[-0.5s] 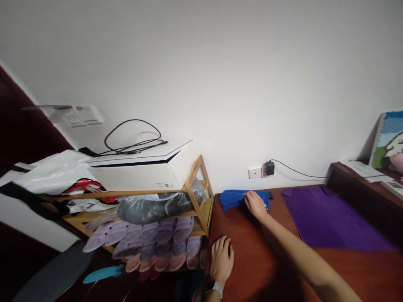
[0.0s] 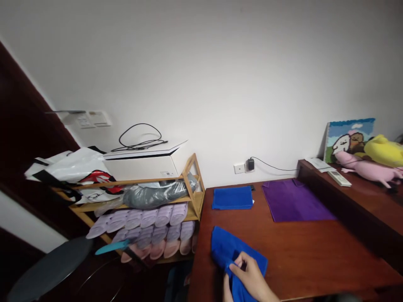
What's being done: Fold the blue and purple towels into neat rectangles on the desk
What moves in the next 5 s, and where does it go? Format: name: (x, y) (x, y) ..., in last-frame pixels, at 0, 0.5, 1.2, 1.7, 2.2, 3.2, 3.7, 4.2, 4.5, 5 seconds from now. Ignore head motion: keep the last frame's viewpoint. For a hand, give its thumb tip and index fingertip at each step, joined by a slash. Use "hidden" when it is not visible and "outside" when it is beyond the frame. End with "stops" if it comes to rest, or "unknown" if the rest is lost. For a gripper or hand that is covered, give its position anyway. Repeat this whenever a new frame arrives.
blue towel with white tag: (236, 254) outside (259, 281) (271, 284) (270, 210) (259, 262) (258, 254) (263, 259) stops
left hand: (237, 269)/(241, 259) (231, 270)/(233, 265) (173, 290)/(167, 270) (181, 260)/(176, 246) (179, 227)/(174, 215) unknown
right hand: (229, 262)/(236, 268) (271, 252)/(265, 255) (342, 258)/(333, 248) unknown

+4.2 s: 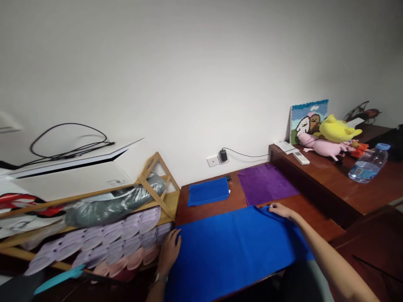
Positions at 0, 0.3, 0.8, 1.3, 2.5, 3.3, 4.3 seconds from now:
left hand: (179, 235)/(181, 230) (183, 234)/(184, 226) (186, 233)/(186, 224) (190, 236)/(188, 225) stops
right hand: (268, 210)/(271, 210) (273, 203)/(272, 201) (268, 206)/(265, 200) (237, 215)/(235, 204) (275, 206)/(275, 199) (262, 198)/(261, 191) (210, 232)/(210, 219)

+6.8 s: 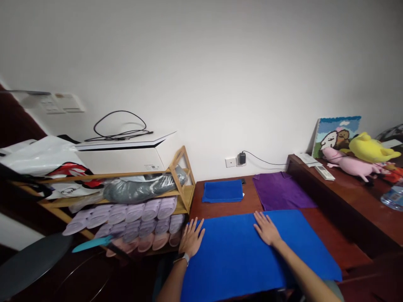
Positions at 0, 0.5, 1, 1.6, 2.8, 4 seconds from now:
left hand: (203, 230)/(203, 219) (203, 230)/(203, 219) (233, 243)/(233, 229) (211, 252)/(211, 237) (196, 232)/(196, 223) (197, 229)/(195, 219)
right hand: (254, 225)/(254, 214) (296, 221)/(297, 213) (236, 243)/(234, 230) (278, 240)/(277, 227) (297, 218)/(295, 211) (300, 216)/(297, 211)

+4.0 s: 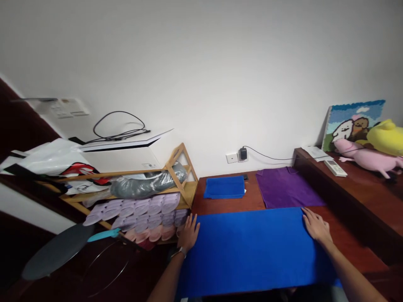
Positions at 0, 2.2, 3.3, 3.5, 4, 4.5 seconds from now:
blue towel with white tag: (255, 250) (256, 246) (208, 266) (206, 267) (188, 272) (226, 256)
left hand: (198, 223)/(197, 214) (352, 301)/(352, 298) (167, 301)/(177, 299) (170, 301)/(177, 301) outside/(148, 294) (186, 282)/(191, 268)
right hand: (305, 213)/(301, 207) (307, 206)/(304, 206) (193, 222)/(189, 224) (190, 224)/(187, 227) (202, 203)/(204, 198) (269, 185)/(265, 179)

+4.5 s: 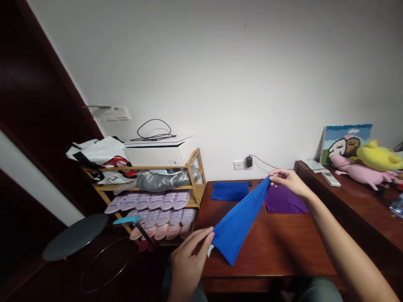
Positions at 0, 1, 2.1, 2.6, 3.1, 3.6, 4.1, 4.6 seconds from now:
blue towel with white tag: (238, 225) (240, 238) stops
left hand: (212, 234)/(213, 230) (203, 268)/(205, 269) (242, 219)/(241, 211) (225, 219)/(221, 210) (224, 216)/(221, 208) (223, 215)/(220, 207) (254, 217)/(254, 209) (218, 216)/(215, 208)
right hand: (271, 177)/(269, 176) (258, 230)/(257, 222) (257, 219)/(258, 210) (259, 219)/(262, 211) (260, 220)/(261, 210) (257, 217)/(259, 209) stops

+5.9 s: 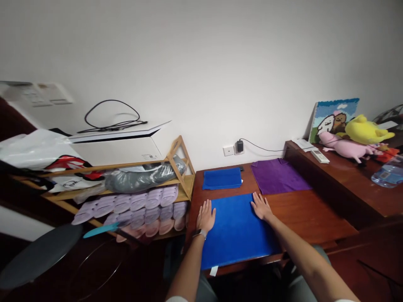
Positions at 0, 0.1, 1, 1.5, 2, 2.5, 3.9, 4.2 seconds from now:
left hand: (214, 209)/(211, 200) (215, 208)/(211, 200) (246, 218)/(242, 207) (212, 222)/(207, 212) (246, 225)/(243, 212) (214, 239)/(208, 226) (211, 229)/(206, 218) (210, 230)/(205, 218)
right hand: (252, 202)/(253, 193) (252, 204)/(254, 195) (253, 214)/(255, 203) (255, 217)/(257, 206) (258, 227)/(258, 214) (258, 228)/(259, 215) (257, 227)/(259, 215) (251, 205)/(253, 197)

